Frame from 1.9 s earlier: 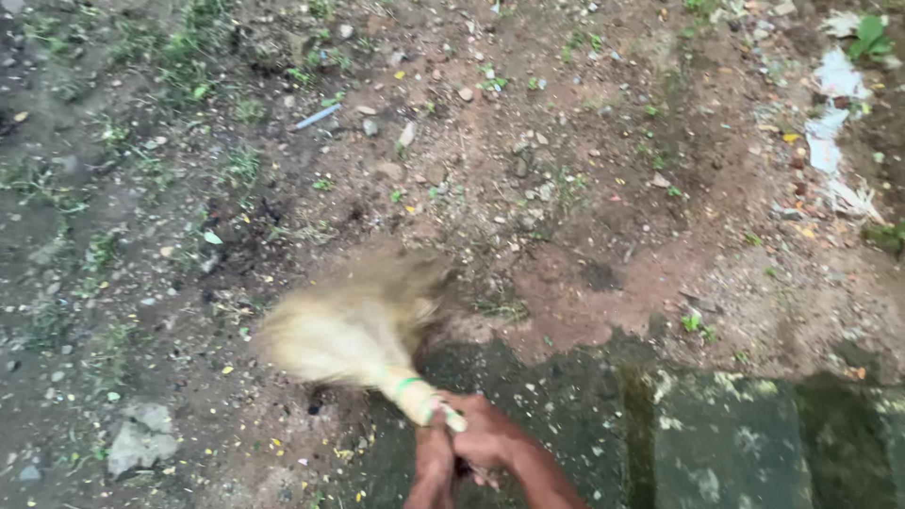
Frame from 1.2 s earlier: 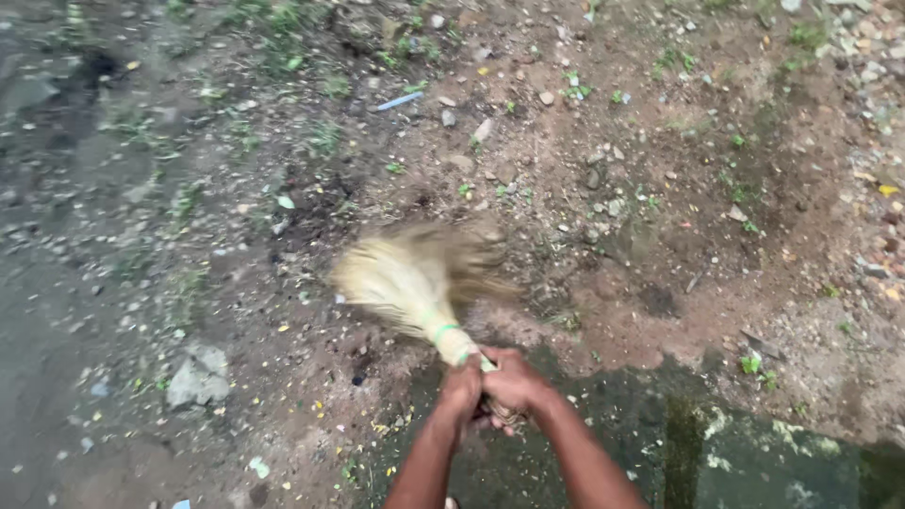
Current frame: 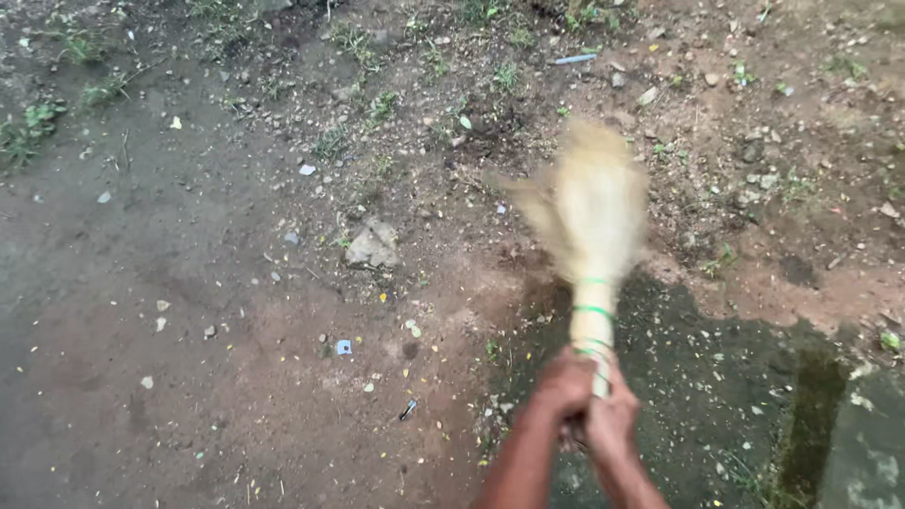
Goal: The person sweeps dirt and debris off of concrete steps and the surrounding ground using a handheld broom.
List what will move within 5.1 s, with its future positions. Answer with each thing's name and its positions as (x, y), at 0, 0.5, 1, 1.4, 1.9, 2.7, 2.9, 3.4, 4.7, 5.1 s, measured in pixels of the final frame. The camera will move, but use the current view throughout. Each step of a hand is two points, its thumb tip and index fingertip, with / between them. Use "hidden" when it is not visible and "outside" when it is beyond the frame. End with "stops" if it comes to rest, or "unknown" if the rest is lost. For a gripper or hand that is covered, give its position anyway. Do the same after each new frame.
straw hand broom with green bands: (594, 271) (384, 343) (570, 426) (622, 392) (524, 371) (576, 427) outside (530, 432) outside outside
left hand: (590, 361)/(585, 364) (455, 423)/(451, 413) (547, 469)/(553, 473) outside/(594, 498) (557, 487)/(550, 481) outside outside outside outside outside
right hand: (586, 382)/(595, 353) (447, 441)/(453, 403) (519, 476)/(531, 446) outside/(630, 478) outside/(578, 482) outside outside outside outside outside

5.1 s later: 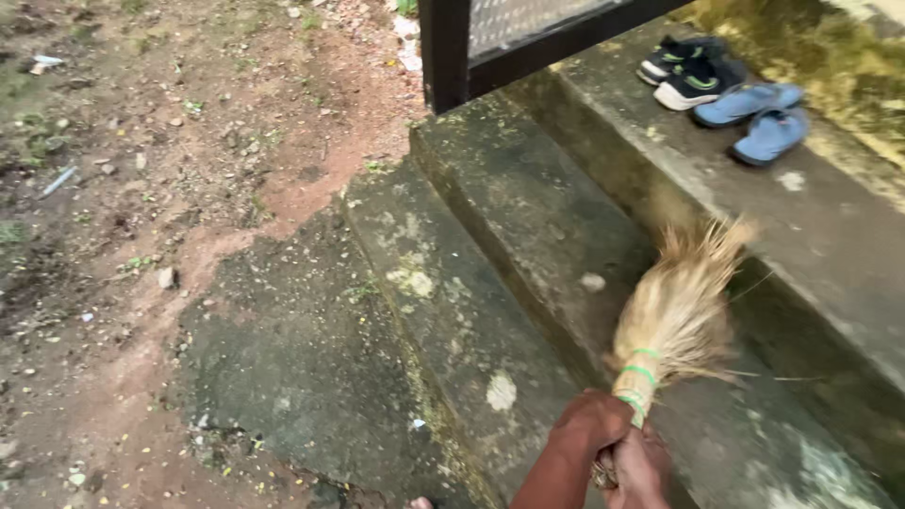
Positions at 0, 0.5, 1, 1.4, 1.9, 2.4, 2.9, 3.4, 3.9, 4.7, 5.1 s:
straw hand broom with green bands: (653, 339) (523, 183) (445, 187) (525, 182) (561, 202) (583, 176) (497, 166) (460, 201) (453, 220) (680, 151) (583, 183)
left hand: (626, 407)/(614, 419) (547, 284)/(534, 276) (543, 247)/(529, 254) (554, 242)/(567, 256) (610, 250)/(614, 266) (600, 239)/(602, 261) (537, 207)/(528, 216) (500, 247)/(503, 261) (522, 278)/(521, 290) (757, 231)/(730, 252) (686, 223)/(666, 252)
right hand: (619, 412)/(618, 411) (545, 288)/(553, 252) (548, 263)/(533, 215) (558, 243)/(551, 216) (604, 256)/(592, 248) (603, 243)/(601, 233) (539, 222)/(532, 192) (499, 244)/(493, 228) (524, 268)/(517, 246) (715, 240)/(707, 224) (725, 234)/(684, 210)

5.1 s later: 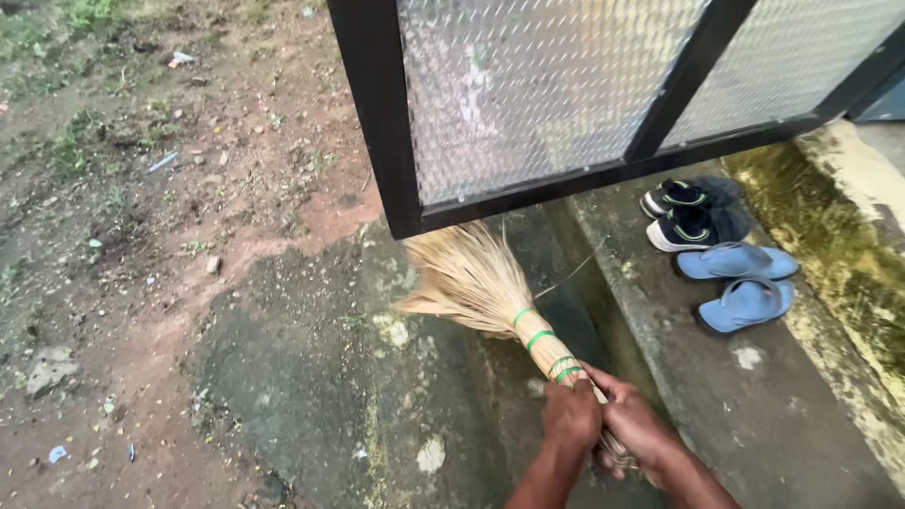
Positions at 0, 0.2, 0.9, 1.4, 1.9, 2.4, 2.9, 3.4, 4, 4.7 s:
straw hand broom with green bands: (509, 307) (571, 305) (561, 305) (409, 342) (342, 387) (447, 352) (544, 346) (485, 272) (480, 278) (503, 284)
left hand: (584, 371)/(571, 386) (611, 398)/(609, 405) (569, 386)/(562, 391) (473, 408)/(490, 433) (416, 446)/(426, 455) (456, 408)/(466, 431) (538, 387)/(536, 406) (528, 348)/(525, 357) (543, 359)/(550, 373) (567, 357)/(570, 373)
right hand: (595, 397)/(579, 360) (612, 422)/(611, 379) (582, 397)/(579, 378) (471, 449)/(466, 409) (414, 471)/(408, 425) (458, 420)/(458, 411) (537, 382)/(530, 398) (512, 369)/(518, 330) (545, 383)/(538, 333) (567, 389)/(559, 340)

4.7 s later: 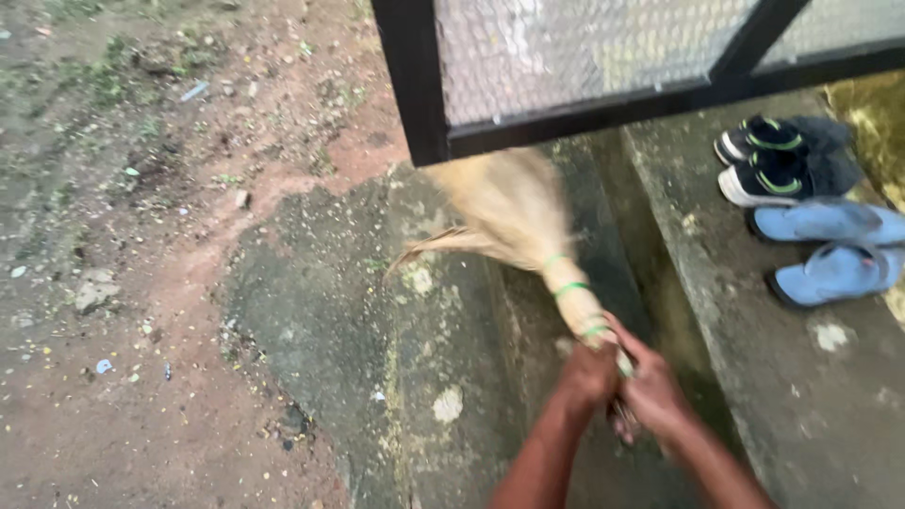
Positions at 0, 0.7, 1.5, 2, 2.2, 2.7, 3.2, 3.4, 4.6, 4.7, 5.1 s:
straw hand broom with green bands: (547, 254) (542, 291) (621, 321) (547, 346) (492, 341) (379, 363) (380, 383) (329, 330) (537, 233) (493, 227) (560, 212)
left hand: (615, 341)/(615, 358) (578, 399)/(562, 407) (626, 411)/(621, 436) (549, 446)/(540, 465) (503, 417)/(514, 451) (411, 403)/(424, 436) (386, 433)/(404, 449) (392, 397)/(409, 407) (546, 282)/(556, 308) (531, 272)/(543, 292) (556, 277)/(558, 301)
right hand: (613, 377)/(608, 322) (573, 415)/(587, 380) (614, 423)/(615, 396) (533, 444)/(546, 416) (503, 425)/(503, 404) (410, 428)/(412, 400) (374, 438)/(376, 425) (383, 421)/(385, 381) (538, 280)/(541, 268) (528, 279)/(521, 254) (544, 271)/(553, 266)

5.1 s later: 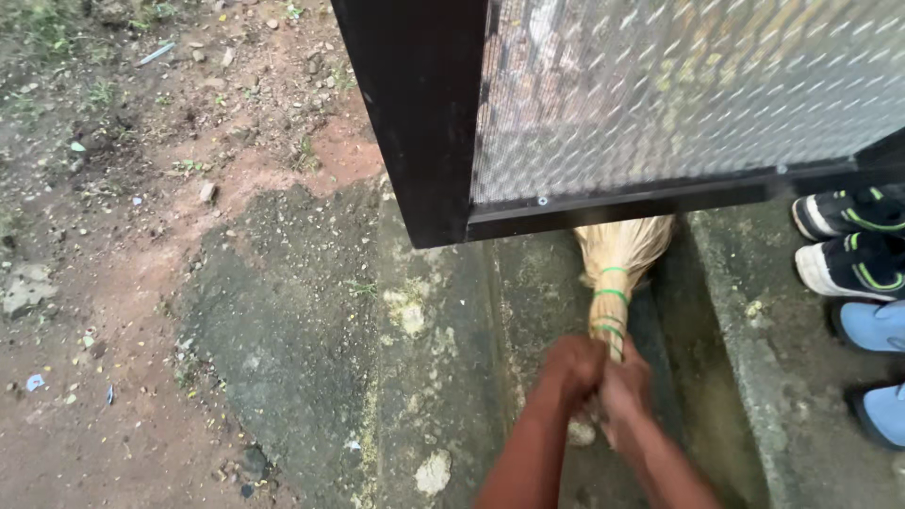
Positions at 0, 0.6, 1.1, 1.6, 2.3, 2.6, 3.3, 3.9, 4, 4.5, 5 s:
straw hand broom with green bands: (614, 269) (601, 283) (527, 292) (509, 326) (410, 278) (412, 313) (559, 332) (627, 346) (626, 360) (738, 374) (841, 416)
left hand: (599, 346)/(595, 371) (595, 390)/(582, 400) (581, 391)/(585, 397) (546, 407)/(561, 432) (444, 374)/(459, 380) (427, 367)/(444, 388) (555, 415)/(549, 448) (634, 442)/(611, 472) (619, 446)/(606, 482) outside outside
right hand: (589, 349)/(597, 336) (591, 405)/(605, 372) (587, 438)/(591, 369) (554, 441)/(554, 384) (436, 402)/(451, 346) (407, 374)/(409, 361) (548, 421)/(550, 402) outside/(652, 451) (631, 505)/(629, 469) outside outside

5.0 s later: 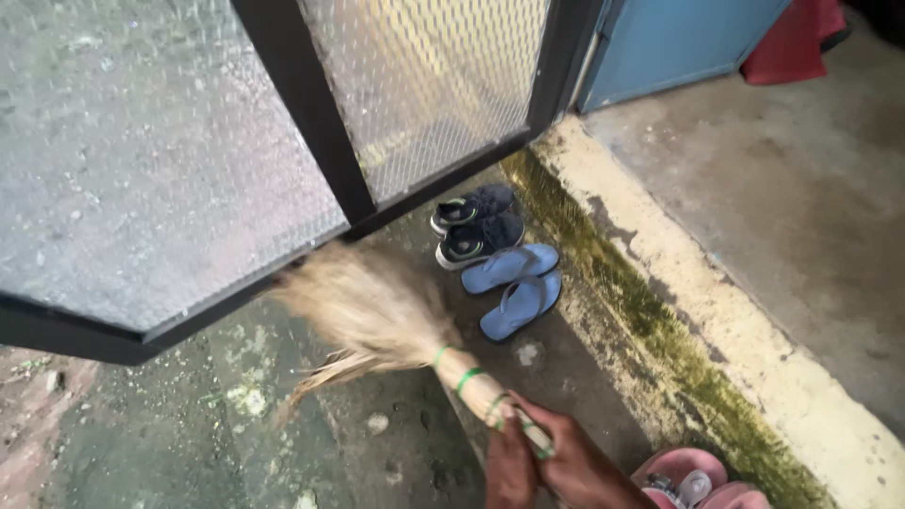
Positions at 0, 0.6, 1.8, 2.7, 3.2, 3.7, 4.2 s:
straw hand broom with green bands: (427, 346) (517, 307) (599, 206) (646, 226) (644, 192) (637, 170) (573, 183)
left hand: (505, 410)/(511, 405) (575, 375)/(591, 404) (706, 258)/(711, 270) (736, 230)/(776, 257) (728, 211)/(752, 224) (684, 192)/(707, 195) (622, 168)/(640, 162)
right hand: (524, 464)/(509, 410) (630, 430)/(612, 380) (761, 291)/(705, 237) (822, 236)/(751, 216) (799, 186)/(734, 169) (791, 131)/(716, 131) (677, 138)/(619, 157)

